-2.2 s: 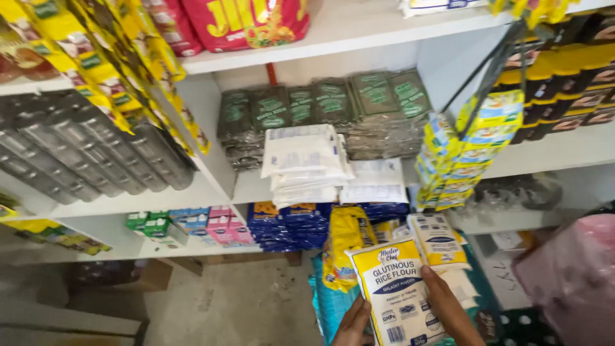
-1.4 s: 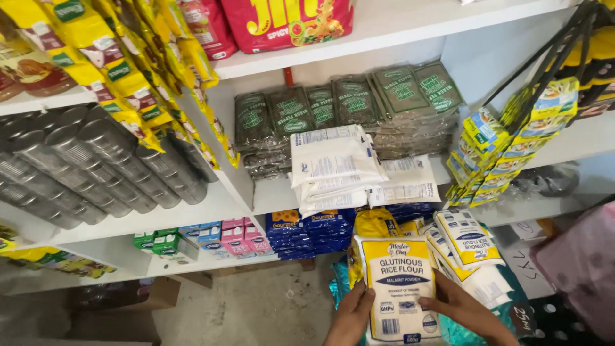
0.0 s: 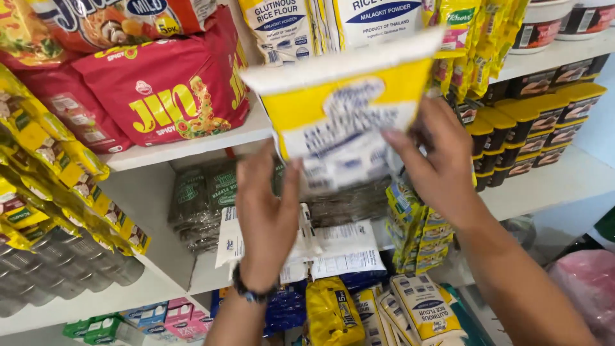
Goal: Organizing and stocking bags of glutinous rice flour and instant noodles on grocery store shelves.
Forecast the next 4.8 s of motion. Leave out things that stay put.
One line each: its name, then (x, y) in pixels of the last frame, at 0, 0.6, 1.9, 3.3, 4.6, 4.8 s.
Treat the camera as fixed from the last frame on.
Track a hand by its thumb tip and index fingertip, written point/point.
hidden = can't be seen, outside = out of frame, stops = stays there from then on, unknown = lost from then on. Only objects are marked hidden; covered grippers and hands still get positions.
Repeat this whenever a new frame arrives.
yellow and white rice flour bag: (344, 117) (277, 55) (279, 42) (279, 46) (275, 38) (274, 40)
left hand: (296, 164)/(279, 138) (248, 98)/(224, 63) (271, 81)/(234, 40) (268, 51)/(249, 36) (262, 49)/(252, 47) (258, 54)/(241, 52)
right hand: (388, 138)/(396, 106) (322, 60)/(327, 23) (314, 81)/(293, 36) (299, 83)/(294, 77) (289, 72)/(293, 61) (295, 60)/(304, 22)

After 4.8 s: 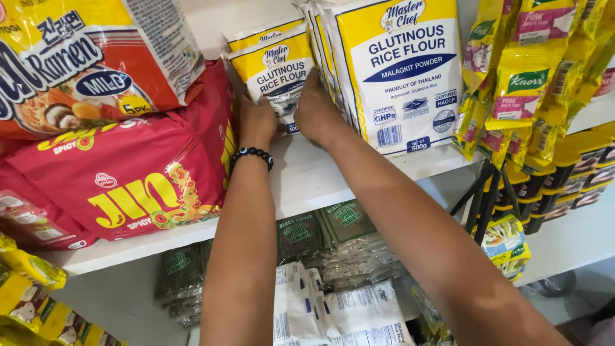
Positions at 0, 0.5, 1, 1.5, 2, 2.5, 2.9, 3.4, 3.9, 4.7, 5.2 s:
yellow and white rice flour bag: (281, 83) (284, 77) (283, 80) (285, 79) (285, 76) (280, 68) (282, 77) (280, 76) (284, 81) (284, 79) (283, 75)
left hand: (262, 97)/(243, 95) (262, 89)/(261, 82) (264, 90)/(245, 71) (258, 69)/(242, 54) (277, 122)/(274, 118) (293, 127)/(256, 105) (276, 117)/(277, 111) (278, 110)/(267, 100) (262, 55)/(247, 48) (255, 51)/(246, 51) (258, 50)/(229, 47)
right hand: (307, 107)/(317, 64) (298, 98)/(305, 61) (311, 127)/(299, 115) (303, 117)/(281, 87) (301, 113)/(276, 83) (281, 104)/(253, 66) (303, 105)/(299, 99) (311, 125)/(307, 121) (290, 119)/(289, 117) (275, 127)/(271, 129) (286, 131)/(283, 120)

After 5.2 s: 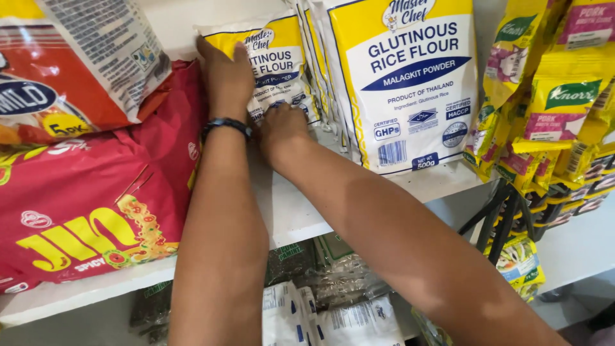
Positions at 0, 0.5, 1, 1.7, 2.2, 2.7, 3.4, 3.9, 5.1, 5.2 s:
yellow and white rice flour bag: (266, 73) (282, 72) (279, 71) (294, 139) stops
pair of yellow and white rice flour bags: (357, 325) (357, 325) (357, 325) (357, 325) (357, 325) (357, 325) (353, 329) (362, 331) outside outside
left hand: (235, 43)/(200, 37) (280, 61)/(249, 18) (258, 63)/(236, 22) outside/(296, 341) outside outside outside outside outside outside
right hand: (269, 139)/(266, 126) (284, 137)/(288, 122) (287, 136)/(290, 123) (346, 269)/(333, 242) outside unknown

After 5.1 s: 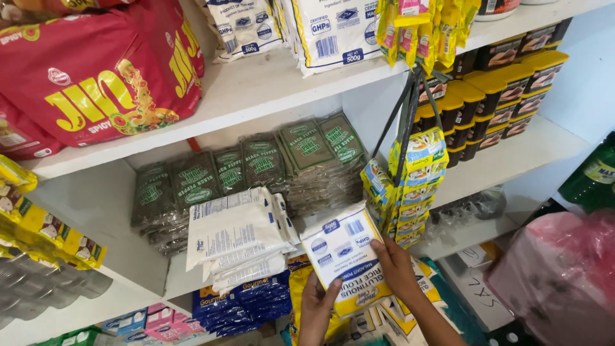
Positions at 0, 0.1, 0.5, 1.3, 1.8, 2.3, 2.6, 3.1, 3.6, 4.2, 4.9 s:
pair of yellow and white rice flour bags: (350, 261) (347, 269) (355, 318) (319, 213) (238, 54) (231, 21) (226, 21) (218, 12) (219, 12) (227, 6) (228, 4)
left hand: (337, 279)/(327, 264) (336, 279)/(311, 259) (340, 318)/(337, 273) (294, 252)/(275, 236) (204, 105)/(186, 92) (215, 89)/(183, 59) (213, 97)/(180, 69) (209, 86)/(183, 66) (206, 73)/(193, 62) (208, 56)/(199, 50) (212, 48)/(203, 44)
right hand: (375, 243)/(369, 244) (372, 245)/(368, 251) (343, 306)/(348, 289) (339, 230)/(372, 175) (275, 122)/(312, 39) (268, 77)/outside (269, 75)/outside (280, 65)/(257, 13) (266, 65)/(255, 22) (263, 63)/(259, 26) (259, 60)/(253, 30)

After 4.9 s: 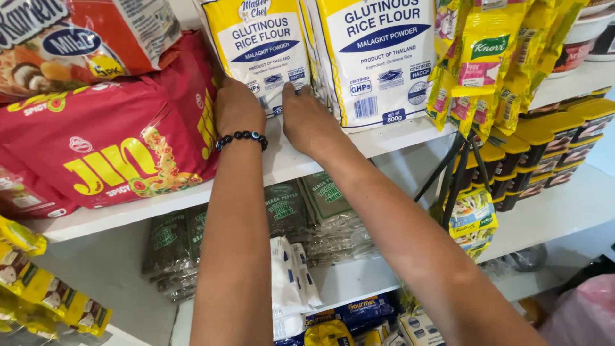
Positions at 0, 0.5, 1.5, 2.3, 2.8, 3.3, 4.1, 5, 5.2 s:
yellow and white rice flour bag: (283, 274) (283, 274) (283, 274) (283, 274) (283, 274) (283, 274) (283, 274) (250, 284) (253, 288)
left hand: (246, 96)/(236, 92) (240, 95)/(230, 85) (252, 97)/(225, 64) (263, 103)/(214, 46) (263, 104)/(215, 46) (258, 95)/(227, 53) (268, 311)/(270, 278) (242, 339)/(234, 310) (227, 345)/(210, 312)
right hand: (298, 114)/(292, 82) (295, 115)/(286, 94) (293, 114)/(284, 100) (294, 118)/(287, 104) (293, 113)/(286, 101) (296, 118)/(287, 89) (272, 144)/(266, 121) (301, 338)/(299, 315) (273, 331)/(268, 305)

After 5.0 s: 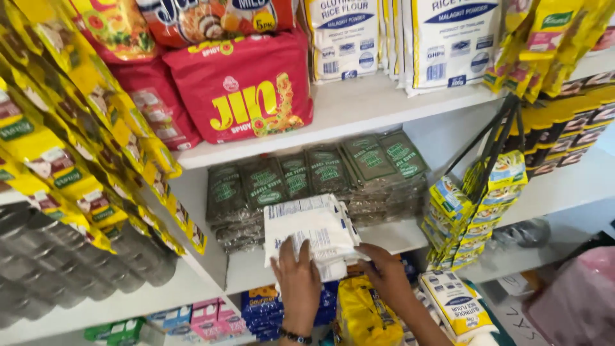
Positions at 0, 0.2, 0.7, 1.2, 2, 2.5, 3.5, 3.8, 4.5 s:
yellow and white rice flour bag: (307, 229) (308, 233) (309, 233) (315, 236) (360, 241) (387, 210) (380, 69) (376, 64) (358, 59)
left hand: (312, 264)/(305, 241) (296, 271)/(282, 244) (293, 263)/(279, 249) (305, 269)/(297, 258) (342, 280)/(325, 260) (364, 256)/(344, 226) (374, 114)/(333, 60) (372, 116)/(333, 59) (351, 111)/(331, 59)
right hand: (360, 266)/(358, 249) (337, 260)/(333, 238) (322, 258)/(319, 233) (344, 247)/(331, 228) (389, 235)/(388, 215) (432, 200)/(431, 175) (419, 85)/(457, 34) (415, 105)/(446, 47) (395, 92)/(410, 42)

